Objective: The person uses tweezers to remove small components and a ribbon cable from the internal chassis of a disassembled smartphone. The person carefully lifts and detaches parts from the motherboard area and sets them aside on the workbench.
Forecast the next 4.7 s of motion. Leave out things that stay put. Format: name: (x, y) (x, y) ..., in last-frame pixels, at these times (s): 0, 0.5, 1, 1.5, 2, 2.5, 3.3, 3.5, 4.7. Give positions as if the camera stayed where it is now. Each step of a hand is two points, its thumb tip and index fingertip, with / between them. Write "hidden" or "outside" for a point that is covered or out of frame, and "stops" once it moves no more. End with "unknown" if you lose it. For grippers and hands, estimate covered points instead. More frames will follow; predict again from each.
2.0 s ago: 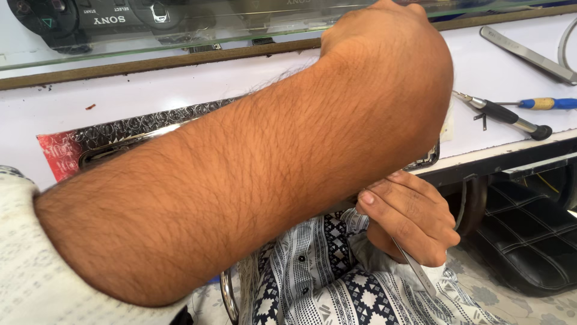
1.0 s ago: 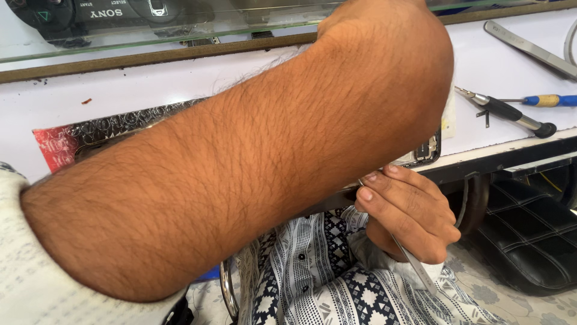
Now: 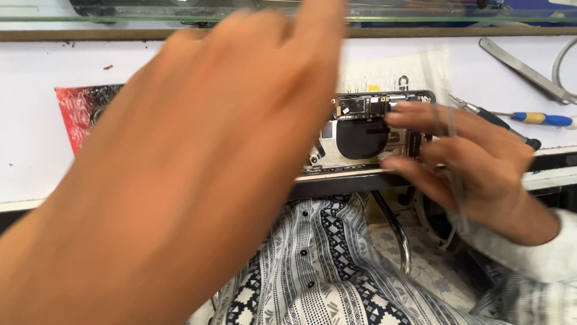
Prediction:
straight steel tweezers: (453, 167) (387, 112) (389, 109) (393, 98) (386, 102) (383, 100) (392, 99) (393, 99) (405, 109)
left hand: (283, 128)/(291, 81) (146, 243)/(124, 201) (88, 276)/(101, 223) (100, 274)/(114, 216) (147, 259)/(124, 218) (146, 265)/(116, 229) (192, 265)/(164, 225) (249, 248)/(220, 210) (298, 174)/(279, 170)
right hand: (394, 164)/(426, 156) (342, 128)/(383, 138) (345, 131)/(386, 139) (343, 121)/(385, 131) (342, 129)/(375, 135) (335, 125)/(373, 128) (338, 113)/(375, 114) (337, 110)/(372, 109) (341, 109)/(380, 117)

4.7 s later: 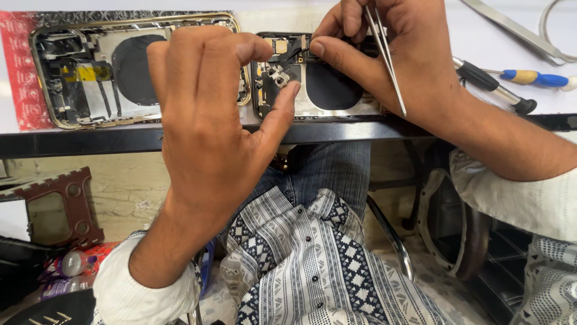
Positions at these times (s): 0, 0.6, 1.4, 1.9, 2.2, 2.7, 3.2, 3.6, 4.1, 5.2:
straight steel tweezers: (379, 38) (358, 36) (369, 26) (375, 22) (373, 20) (376, 23) (373, 25) (375, 31) (374, 32) (372, 24)
front camera module with black ribbon cable: (282, 72) (273, 71) (282, 60) (285, 52) (284, 52) (281, 61) (276, 70) (281, 65) (289, 67) (309, 63)
left hand: (279, 93)/(256, 61) (277, 83)/(265, 39) (275, 71)/(264, 37) (263, 60)/(264, 36) (267, 64)/(265, 31) (277, 75)/(267, 17) (277, 88)/(259, 16) (279, 88)/(255, 24) (281, 90)/(269, 22) (300, 91)/(292, 33)
right hand: (323, 45)/(356, 47) (315, 72)/(346, 51) (319, 55)/(347, 36) (320, 43)/(353, 32) (320, 45)/(353, 31) (324, 49)/(353, 31) (326, 58)/(355, 40) (327, 63)/(359, 45) (327, 67)/(359, 48) (333, 72)/(361, 36)

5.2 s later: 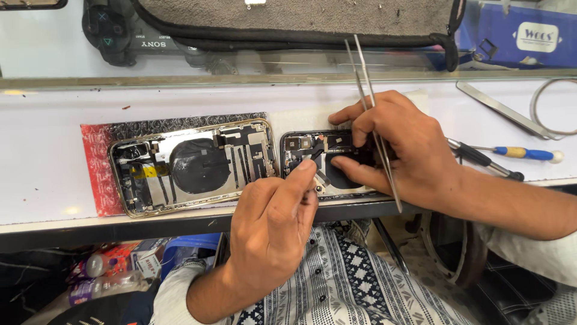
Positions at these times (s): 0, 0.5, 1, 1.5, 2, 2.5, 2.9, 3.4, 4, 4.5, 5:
straight steel tweezers: (375, 124) (362, 119) (363, 116) (366, 117) (366, 125) (368, 122) (371, 120) (371, 121) (374, 125) (373, 129) (375, 132)
front camera module with black ribbon cable: (317, 168) (326, 164) (334, 178) (318, 174) (311, 169) (317, 145) (321, 178) (315, 157) (311, 157) (309, 149) (308, 148)
left hand: (309, 184)/(302, 160) (323, 184)/(321, 167) (331, 184)/(326, 152) (321, 189)/(311, 148) (301, 196)/(269, 138) (322, 159)/(314, 93) (328, 155)/(337, 91) (306, 146)/(316, 92) (303, 147)/(311, 91) stops
right hand: (339, 161)/(365, 138) (333, 162)/(356, 138) (334, 160)/(357, 139) (333, 155)/(356, 141) (333, 159)/(362, 149) (334, 153)/(361, 145) (335, 152)/(363, 141) (335, 155)/(364, 147) (336, 157)/(363, 148) (335, 160)/(364, 151) (339, 162)/(363, 154)

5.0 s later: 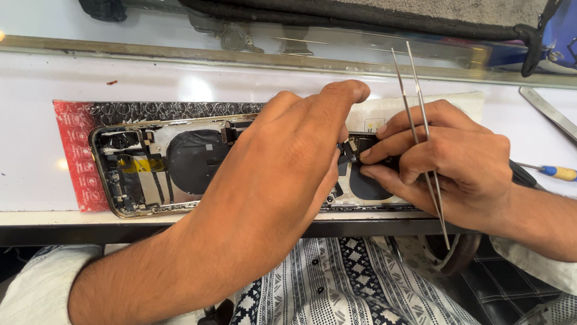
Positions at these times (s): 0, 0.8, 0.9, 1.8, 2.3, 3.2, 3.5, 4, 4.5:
straight steel tweezers: (424, 144) (428, 140) (428, 135) (419, 142) (413, 149) (423, 150) (426, 146) (423, 145) (427, 137)
left hand: (333, 160)/(359, 88) (327, 164)/(354, 88) (329, 161)/(356, 88) (328, 157)/(347, 88) (334, 169)/(350, 91) (330, 169)/(343, 93) (332, 169)/(340, 92) (329, 171)/(361, 106) (340, 163)/(363, 97)
right hand: (369, 171)/(405, 171) (367, 179)/(399, 169) (366, 175)/(401, 164) (350, 165)/(390, 168) (351, 169)/(387, 173) (355, 167)/(392, 175) (358, 167)/(395, 174) (355, 169)/(394, 174) (360, 167)/(393, 166)

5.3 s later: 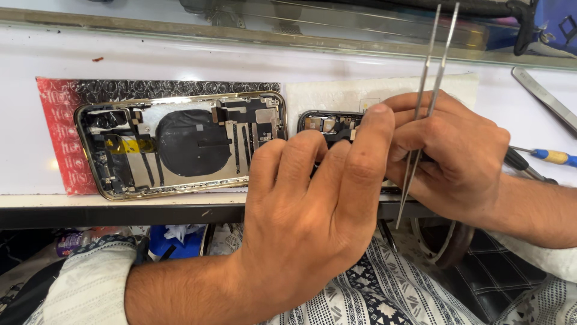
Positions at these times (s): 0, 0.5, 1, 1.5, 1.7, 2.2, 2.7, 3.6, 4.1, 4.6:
straight steel tweezers: (423, 116) (412, 114) (415, 110) (412, 108) (409, 108) (417, 112) (408, 106) (429, 87) (433, 92) (438, 104)
front camera module with black ribbon cable: (335, 137) hidden hidden hidden hidden (370, 134) (379, 162) hidden hidden hidden
left hand: (355, 150)/(377, 104) (337, 135)/(366, 74) (323, 138)/(363, 53) (311, 137)/(351, 38) (329, 133)/(336, 39) (332, 124)/(336, 76) (347, 144)/(361, 65) outside outside unknown
right hand: (371, 138)/(394, 143) (371, 143)/(393, 142) (358, 154)/(399, 136) (359, 147)/(399, 128) (365, 145)/(398, 123) (369, 144)/(408, 129) (362, 143)/(400, 127) (373, 136)/(399, 110) (379, 135)/(414, 115) (382, 144)/(420, 125)

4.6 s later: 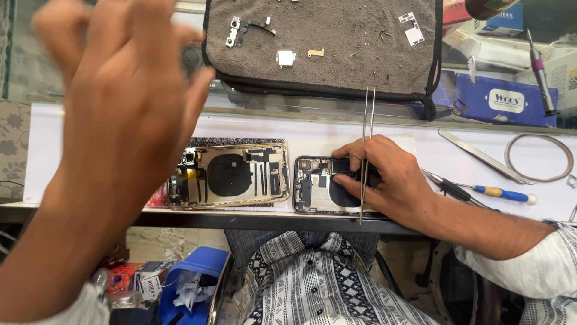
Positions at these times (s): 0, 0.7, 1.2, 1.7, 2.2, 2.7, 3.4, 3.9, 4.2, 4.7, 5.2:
left hand: (200, 78)/(173, 18) (299, 207)/(296, 161) (301, 173)/(330, 140) (324, 173)/(339, 142) (329, 176)/(358, 165) (339, 175)/(367, 150) (317, 175)/(336, 129) (309, 177)/(332, 124) (310, 177)/(331, 127) (308, 182)/(329, 125) (317, 173)/(320, 118)
right hand: (339, 181)/(358, 166) (340, 167)/(353, 167) (341, 169)/(355, 166) (340, 172)/(349, 164) (339, 166)/(347, 165) (346, 166)/(363, 161) (332, 186)/(358, 176) (328, 182)/(347, 174) (329, 177)/(349, 173) (329, 181)/(353, 180) (329, 182)/(354, 184)

